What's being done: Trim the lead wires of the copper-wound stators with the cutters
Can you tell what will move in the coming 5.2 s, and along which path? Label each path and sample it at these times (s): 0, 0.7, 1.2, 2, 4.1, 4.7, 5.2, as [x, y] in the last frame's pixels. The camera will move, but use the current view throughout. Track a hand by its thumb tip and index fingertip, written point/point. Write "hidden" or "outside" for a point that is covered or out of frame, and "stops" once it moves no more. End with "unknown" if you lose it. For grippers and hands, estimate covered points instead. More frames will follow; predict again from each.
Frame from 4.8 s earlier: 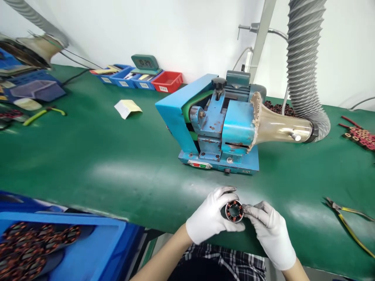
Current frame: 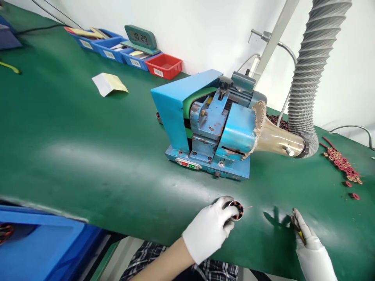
yellow-handled cutters: [299, 229] [274, 231] [277, 241] [309, 211] stops
copper-wound stator: [235, 211] [253, 237] [253, 243] [280, 166] hidden hidden hidden
copper-wound stator: hidden hidden hidden hidden [165, 196] [203, 212] [202, 212]
left hand: [227, 225]/[237, 216] [262, 256]/[273, 245] [256, 264]/[261, 261] [222, 239]/[231, 228] [169, 211]/[169, 185] [210, 228]/[207, 190] [212, 235]/[208, 192]
right hand: [297, 234]/[296, 213] [256, 232]/[254, 228] [268, 246]/[261, 236] [267, 170]/[275, 164] [217, 198]/[220, 186] [242, 189]/[243, 184] [233, 202]/[234, 198]

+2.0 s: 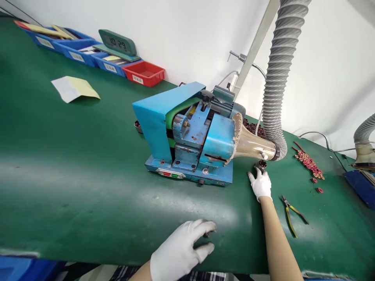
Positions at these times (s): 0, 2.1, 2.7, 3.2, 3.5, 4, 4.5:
copper-wound stator: hidden [143, 210] [186, 222] [186, 221] [183, 222] [183, 226] [186, 224]
left hand: [207, 246]/[215, 233] [148, 226]/[148, 197] [194, 238]/[190, 198] [195, 244]/[191, 200] [182, 234]/[191, 200] [188, 240]/[193, 200] [190, 240]/[192, 211]
right hand: [249, 173]/[256, 167] [201, 205]/[204, 193] [224, 193]/[226, 188] [215, 206]/[217, 202] [180, 233]/[174, 234] [195, 227]/[198, 214] [199, 220]/[198, 222]

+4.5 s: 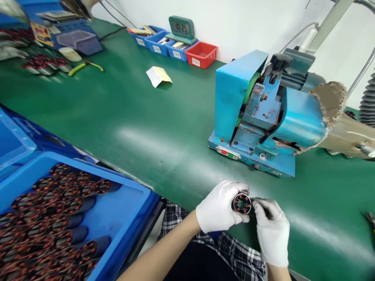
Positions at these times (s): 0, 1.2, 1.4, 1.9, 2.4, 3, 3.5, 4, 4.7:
copper-wound stator: [242, 204] [247, 208] [248, 208] [251, 213] [252, 214] [252, 213] [252, 212] [255, 222] [260, 219]
left hand: [247, 220]/[249, 195] [269, 262]/[271, 203] [256, 227]/[263, 196] [252, 217]/[253, 218] [252, 215]/[253, 217] [253, 220]/[257, 212] [260, 222]/[261, 204] [258, 240]/[274, 248] [259, 231]/[274, 219]
right hand: [254, 204]/[252, 206] [251, 217]/[243, 201] [254, 216]/[247, 205] [276, 206]/[272, 214] [282, 213]/[280, 211] [263, 215]/[255, 215] [275, 215]/[263, 216] [274, 217]/[265, 220] [275, 218]/[276, 230]

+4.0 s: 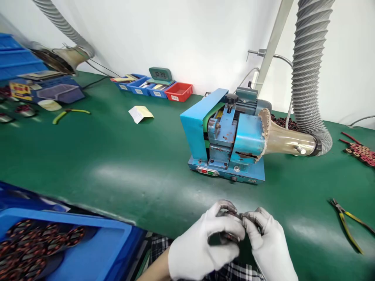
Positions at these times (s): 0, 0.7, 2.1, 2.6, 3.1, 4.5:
yellow-handled cutters: [345, 217] [345, 217] hidden [256, 237] [251, 238] [346, 190]
copper-wound stator: [230, 226] [233, 223] [235, 209] [236, 215] [236, 217] [265, 208]
left hand: [232, 241]/[242, 243] [234, 234]/[243, 219] [236, 218]/[241, 213] [234, 218]/[237, 220] [233, 218]/[237, 218] [266, 229]/[270, 207]
right hand: [246, 219]/[242, 224] [244, 217]/[249, 229] unknown

